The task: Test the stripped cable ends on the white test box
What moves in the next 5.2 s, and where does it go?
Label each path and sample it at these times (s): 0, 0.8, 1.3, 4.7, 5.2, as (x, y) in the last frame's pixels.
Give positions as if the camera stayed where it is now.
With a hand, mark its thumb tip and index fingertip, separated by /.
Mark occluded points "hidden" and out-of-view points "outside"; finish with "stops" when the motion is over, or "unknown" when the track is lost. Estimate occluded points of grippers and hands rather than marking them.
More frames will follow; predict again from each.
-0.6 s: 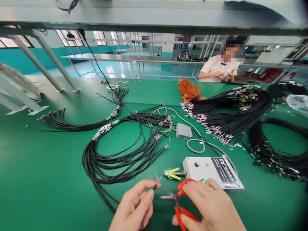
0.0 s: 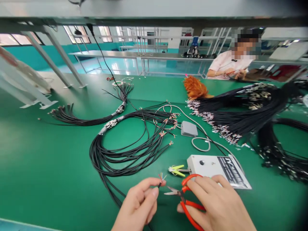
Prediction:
orange-handled scissors: (184, 196) (179, 192) (180, 195) hidden hidden
red-handled scissors: hidden hidden hidden outside (243, 141)
right hand: (185, 200)/(190, 194) (174, 193)/(185, 193) (174, 192)/(186, 194) outside (222, 150)/(215, 146)

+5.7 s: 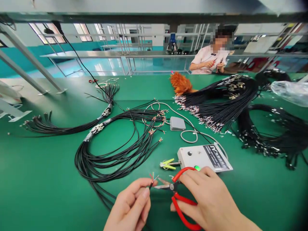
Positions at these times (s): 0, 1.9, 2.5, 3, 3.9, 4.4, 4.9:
red-handled scissors: (178, 191) (245, 158) (248, 166) stops
looped black cable bundle: hidden hidden (102, 158) (106, 159) stops
right hand: (171, 201)/(182, 189) (245, 160)/(244, 156) (245, 175)/(241, 167) (190, 192)/(183, 199) (172, 181)/(171, 185) (169, 184)/(169, 181) (173, 180)/(170, 183)

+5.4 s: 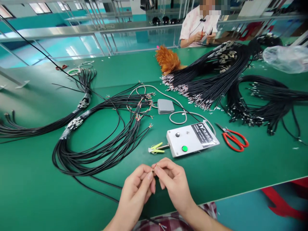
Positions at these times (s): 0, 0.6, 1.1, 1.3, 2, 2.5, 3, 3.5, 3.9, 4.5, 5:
looped black cable bundle: (77, 156) (78, 156) (79, 157) (80, 156) (79, 156) (74, 158) (73, 159) (75, 158) (75, 157) (75, 157) (71, 160)
left hand: (156, 171)/(156, 180) (153, 166)/(152, 170) (156, 169)/(154, 170) (153, 170)/(151, 173) (151, 174)/(152, 178) (150, 170)/(151, 178) (143, 153)/(143, 159) (147, 150)/(148, 154) (148, 149)/(148, 154) (145, 151)/(145, 156) (150, 167)/(151, 170)
right hand: (154, 168)/(153, 173) (155, 173)/(152, 176) (155, 172)/(155, 178) (155, 173)/(154, 180) (156, 172)/(155, 180) (153, 170)/(156, 175) (161, 148)/(162, 150) (161, 146)/(163, 152) (160, 150)/(160, 145) (187, 160)/(186, 162) (160, 175)/(158, 170)

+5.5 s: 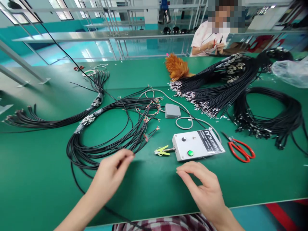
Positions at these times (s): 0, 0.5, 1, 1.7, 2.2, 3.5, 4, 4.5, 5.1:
right hand: (179, 172)/(177, 176) (174, 180)/(170, 182) (167, 182)/(164, 183) (162, 174)/(162, 176) (164, 177)/(163, 182) (168, 170)/(164, 169) (162, 159)/(162, 158) (166, 148)/(168, 154) (167, 152)/(166, 145)

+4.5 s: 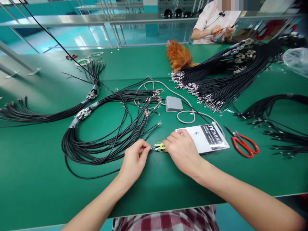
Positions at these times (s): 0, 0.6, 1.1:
right hand: (167, 143)/(168, 149) (168, 147)/(167, 140) (194, 158)/(192, 161)

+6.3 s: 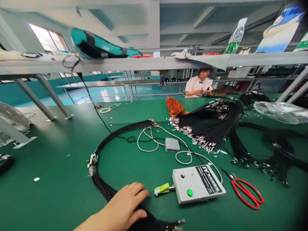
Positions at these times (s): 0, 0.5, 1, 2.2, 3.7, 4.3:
curved black cable bundle: (94, 168) (83, 180) (85, 182) (95, 175) stops
left hand: (142, 202)/(147, 190) (129, 220)/(119, 222) outside (156, 217)/(157, 225) (159, 210)/(161, 219) (159, 208)/(159, 216)

